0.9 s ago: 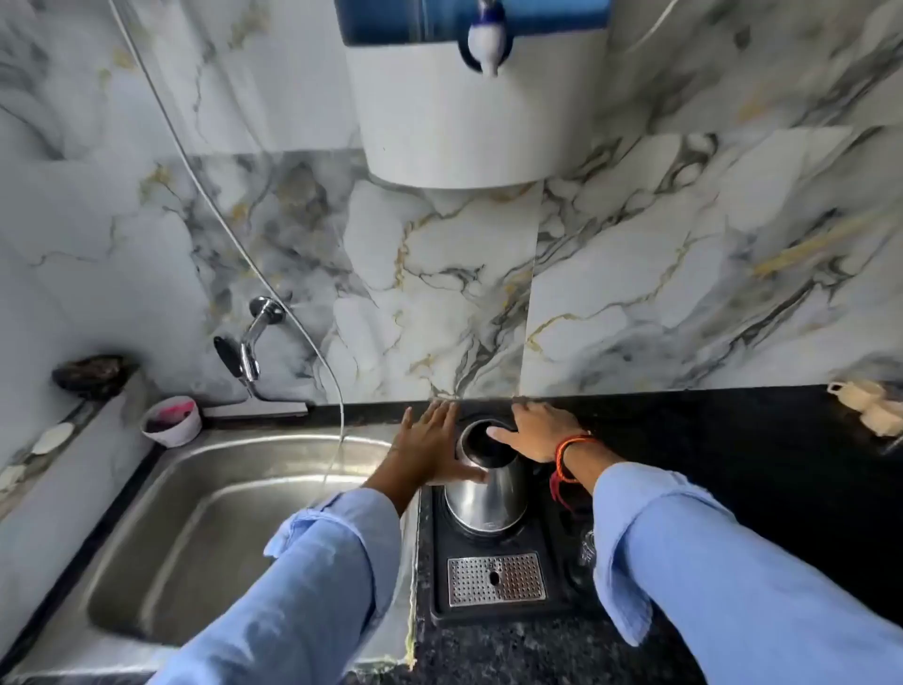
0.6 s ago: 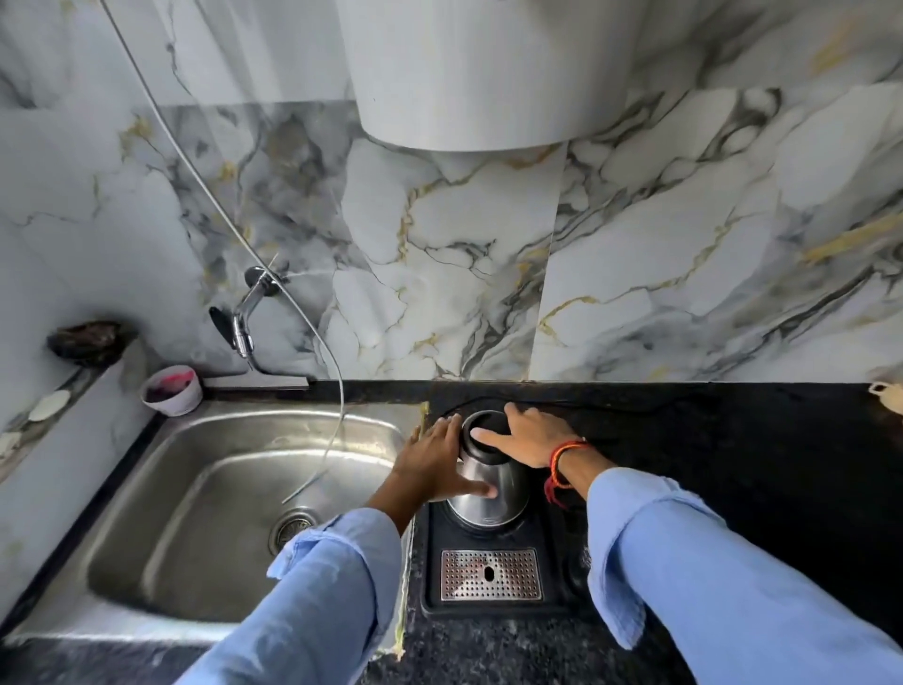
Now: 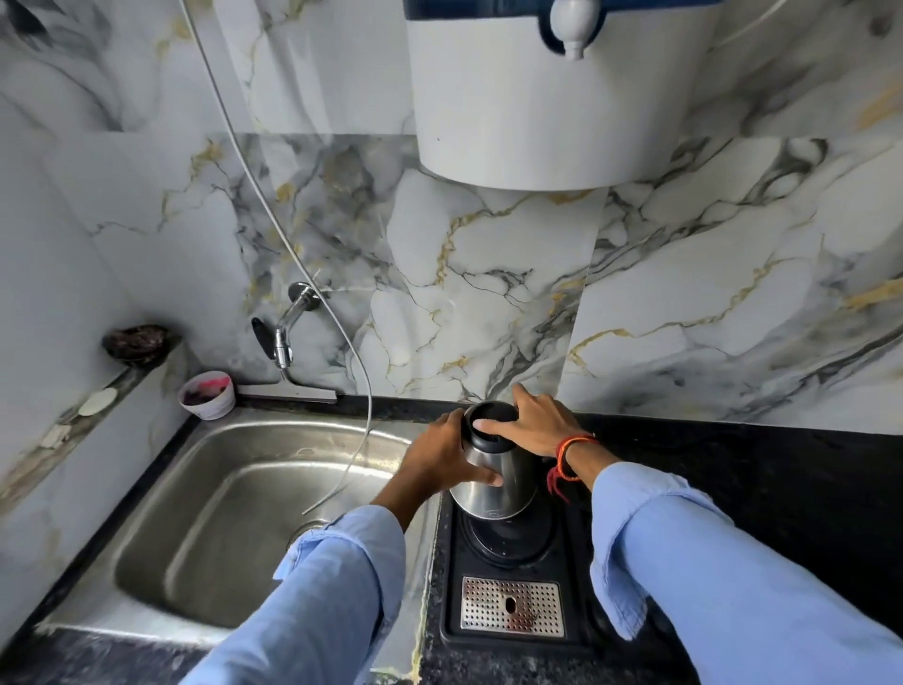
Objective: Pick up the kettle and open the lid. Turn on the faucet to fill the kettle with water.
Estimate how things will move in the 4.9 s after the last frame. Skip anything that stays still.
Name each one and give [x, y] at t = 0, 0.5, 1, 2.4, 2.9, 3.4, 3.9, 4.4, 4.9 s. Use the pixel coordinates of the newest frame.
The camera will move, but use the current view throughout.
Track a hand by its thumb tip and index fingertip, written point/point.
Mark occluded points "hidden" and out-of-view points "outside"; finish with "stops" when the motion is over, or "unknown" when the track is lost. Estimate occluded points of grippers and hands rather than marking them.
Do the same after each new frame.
stainless steel kettle with black hinged lid: [492, 469] [344, 431] [252, 431] [257, 406] stops
left hand: [502, 484]/[472, 419] [362, 435]/[352, 376] [252, 426]/[270, 382] [289, 353]/[270, 360] [269, 374]/[265, 343] [268, 380]/[261, 345] [264, 377]/[258, 343] [269, 370]/[264, 339] [295, 353]/[283, 356]
right hand: [474, 421]/[513, 410] [353, 364]/[382, 373] [322, 375]/[321, 366] [308, 346]/[310, 364] stops

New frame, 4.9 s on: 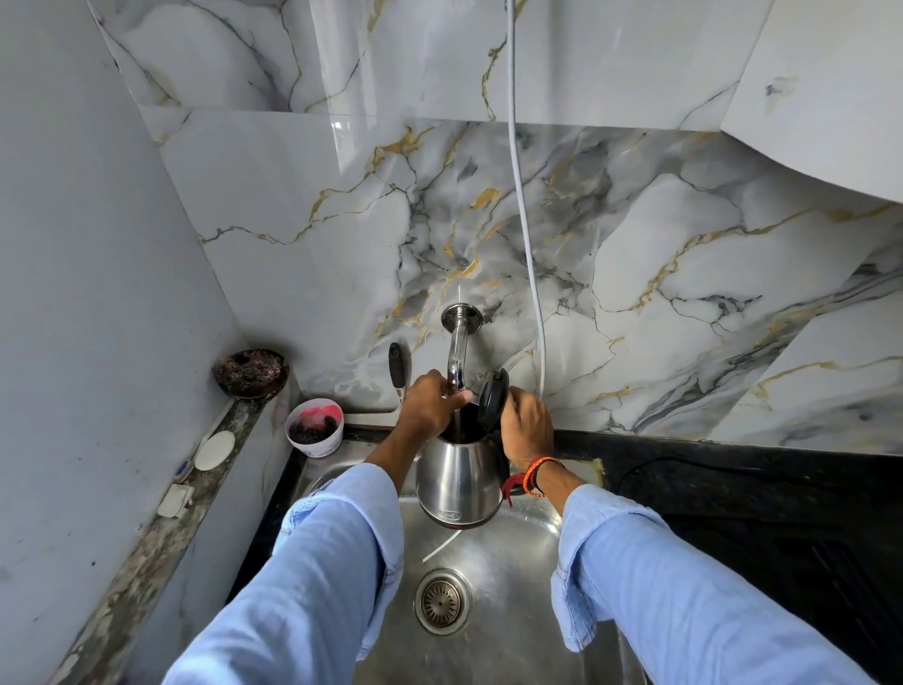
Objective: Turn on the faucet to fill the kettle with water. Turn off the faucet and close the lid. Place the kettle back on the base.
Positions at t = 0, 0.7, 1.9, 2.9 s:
stainless steel kettle with black hinged lid: [460, 472] [494, 496] [786, 580] [820, 606]
left hand: [469, 394]/[448, 396] [492, 416]/[471, 384] [832, 608]/[747, 495] [857, 623]/[773, 516]
right hand: [506, 387]/[498, 410] [537, 389]/[535, 431] [800, 482]/[802, 486] [844, 600]/[804, 516]

